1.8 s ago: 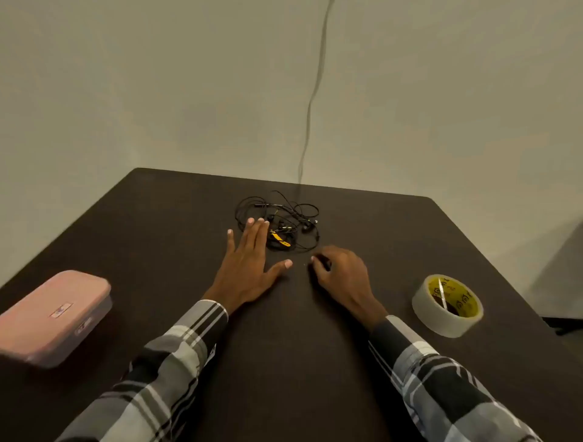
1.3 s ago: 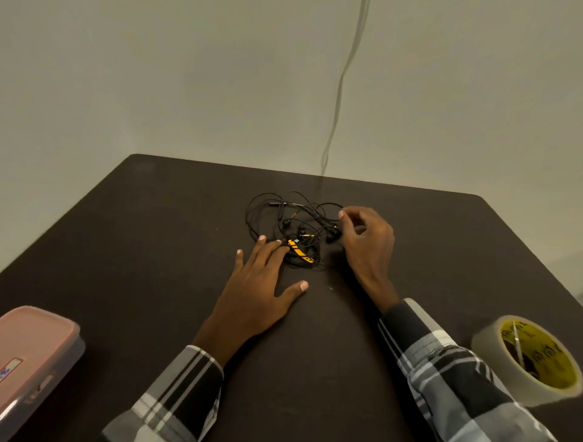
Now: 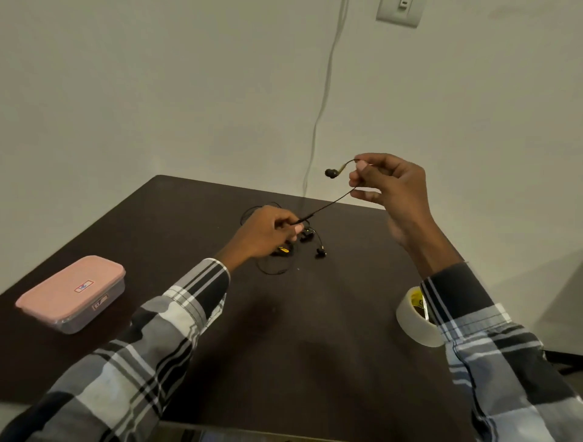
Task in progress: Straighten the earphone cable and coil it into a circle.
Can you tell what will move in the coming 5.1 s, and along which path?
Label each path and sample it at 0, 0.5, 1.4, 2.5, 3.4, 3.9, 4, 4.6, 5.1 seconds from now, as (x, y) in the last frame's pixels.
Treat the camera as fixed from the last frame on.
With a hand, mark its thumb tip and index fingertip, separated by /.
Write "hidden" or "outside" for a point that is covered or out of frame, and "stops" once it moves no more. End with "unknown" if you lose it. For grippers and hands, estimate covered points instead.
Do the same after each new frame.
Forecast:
black wired earphones with yellow-stemmed earbuds: (302, 221) (300, 230) (312, 228) (316, 205) (294, 219) (308, 249) (309, 249) (301, 245) (303, 246)
left hand: (300, 226)/(300, 232) (293, 222)/(300, 224) (301, 237)/(301, 239) (309, 141)/(307, 145) (264, 152)/(252, 155) (322, 229)/(325, 211) (325, 224)/(327, 226) (309, 207)/(298, 215) (330, 203)/(314, 212)
right hand: (360, 166)/(355, 163) (341, 251)/(342, 247) (329, 216)/(323, 216) (331, 231)/(320, 231) (345, 238)/(341, 243) (333, 234)/(328, 234) (335, 236)/(330, 234) (347, 253)/(342, 248) (333, 215)/(329, 212)

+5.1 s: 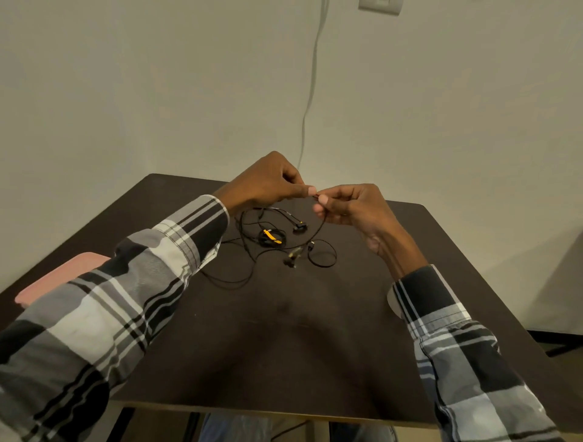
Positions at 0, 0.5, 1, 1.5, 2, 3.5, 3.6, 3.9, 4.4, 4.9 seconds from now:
black wired earphones with yellow-stemmed earbuds: (291, 232) (292, 220) (300, 230) (303, 224) (301, 233) (310, 245) (303, 250) (304, 241) (318, 254) (318, 252)
left hand: (317, 190)/(301, 199) (290, 177)/(278, 188) (312, 172)/(299, 183) (292, 173)/(285, 181) (306, 175)/(297, 184) (281, 179)/(274, 188) (289, 179)/(281, 188) (288, 175)/(278, 185) (275, 174)/(271, 183) (284, 158)/(284, 169)
right hand: (320, 202)/(316, 199) (333, 223)/(327, 220) (318, 184)/(309, 185) (346, 189)/(335, 191) (322, 185)/(316, 177) (345, 179)/(337, 174) (321, 176)/(318, 171) (316, 176)/(310, 176) (344, 170)/(341, 165) (326, 150)/(319, 157)

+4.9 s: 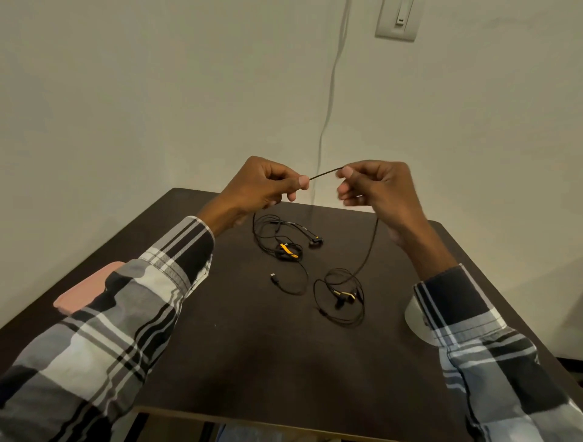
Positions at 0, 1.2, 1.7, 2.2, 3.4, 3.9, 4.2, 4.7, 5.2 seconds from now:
black wired earphones with yellow-stemmed earbuds: (337, 269) (331, 267) (337, 267) (337, 278) (331, 275) (334, 280) (335, 280) (337, 278) (319, 275)
left hand: (306, 177)/(305, 187) (293, 193)/(294, 202) (304, 186)/(304, 197) (294, 194)/(295, 203) (304, 171)/(307, 196) (300, 175)/(303, 195) (310, 210)/(312, 219) (313, 209)/(328, 222) (296, 185)/(309, 181)
right hand: (347, 170)/(339, 177) (362, 178)/(360, 167) (323, 182)/(319, 184) (349, 216)/(349, 184) (321, 222)/(314, 227) (316, 242)/(307, 250) (344, 209)/(335, 217) (329, 182)/(328, 189) (304, 250)/(298, 256)

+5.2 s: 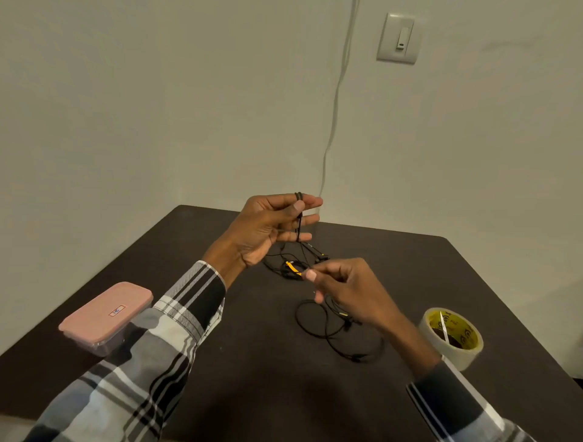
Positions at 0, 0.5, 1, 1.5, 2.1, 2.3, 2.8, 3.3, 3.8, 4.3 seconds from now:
black wired earphones with yellow-stemmed earbuds: (326, 296) (358, 292) (348, 281) (308, 255) (339, 262) (340, 265) (319, 229) (324, 246) (324, 258) (306, 230)
left hand: (303, 206)/(315, 201) (306, 223)/(315, 220) (315, 244)/(332, 245) (283, 190)/(294, 185) (313, 239)/(324, 237) (320, 256)/(331, 254) (313, 200)/(332, 196) (309, 230)/(319, 226) (323, 246)/(340, 249) (300, 205)/(316, 201)
right hand: (310, 271)/(305, 276) (351, 219)/(348, 228) (341, 186)/(341, 196) (313, 266)/(301, 273) (350, 209)/(350, 221) (348, 181)/(350, 196) (322, 247)/(315, 257) (343, 247)/(340, 252) (330, 205)/(332, 209) (313, 261)/(303, 268)

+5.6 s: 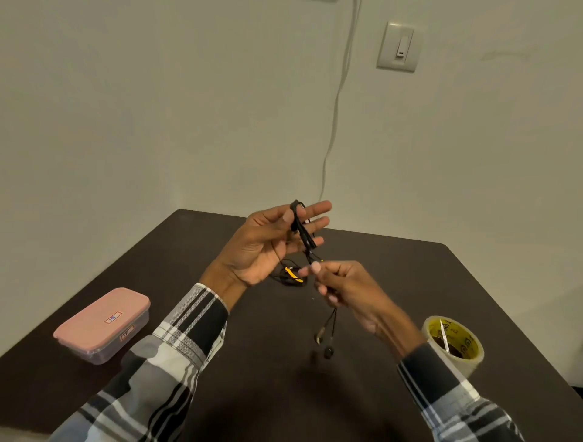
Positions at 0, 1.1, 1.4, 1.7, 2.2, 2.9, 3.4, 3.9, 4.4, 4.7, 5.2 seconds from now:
black wired earphones with yellow-stemmed earbuds: (306, 239) (321, 278) (324, 279) (326, 280) (324, 276) (332, 278) (333, 281) (334, 274) (338, 271) (335, 269) (329, 257)
left hand: (299, 214)/(315, 213) (323, 265)/(335, 274) (326, 264)/(339, 273) (324, 262)/(335, 271) (322, 256)/(330, 266) (324, 258)/(334, 265) (327, 261)/(335, 265) (326, 253)/(335, 259) (326, 249)/(336, 252) (321, 245)/(331, 251) (314, 239)/(325, 243)
right hand: (314, 262)/(303, 274) (336, 247)/(326, 243) (326, 268)/(318, 259) (330, 271)/(318, 267) (344, 256)/(330, 261) (345, 269)/(338, 252) (342, 283)/(335, 268) (341, 269)/(341, 247) (344, 264)/(344, 236) (341, 259)/(340, 241) (338, 263)/(345, 250)

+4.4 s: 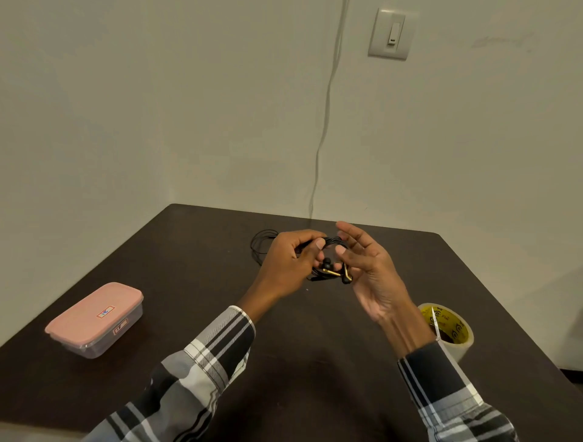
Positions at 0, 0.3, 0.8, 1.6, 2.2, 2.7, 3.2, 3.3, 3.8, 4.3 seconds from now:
black wired earphones with yellow-stemmed earbuds: (330, 261) (327, 258) (321, 247) (307, 321) (299, 335) (299, 336) (299, 334) (298, 335) (295, 309) (303, 301)
left hand: (318, 239)/(328, 242) (313, 236)/(323, 241) (306, 229)/(317, 233) (280, 310)/(285, 321) (276, 327)/(276, 328) (294, 311)/(280, 324) (286, 320)/(281, 322) (285, 319)/(283, 318) (298, 296)/(297, 291) (315, 303)/(311, 288)
right hand: (335, 253)/(335, 226) (332, 249)/(332, 231) (330, 253)/(337, 240) (318, 308)/(313, 304) (307, 321)/(306, 315) (300, 325)/(300, 317) (301, 325)/(298, 317) (303, 323)/(300, 321) (302, 296)/(299, 288) (306, 280)/(303, 273)

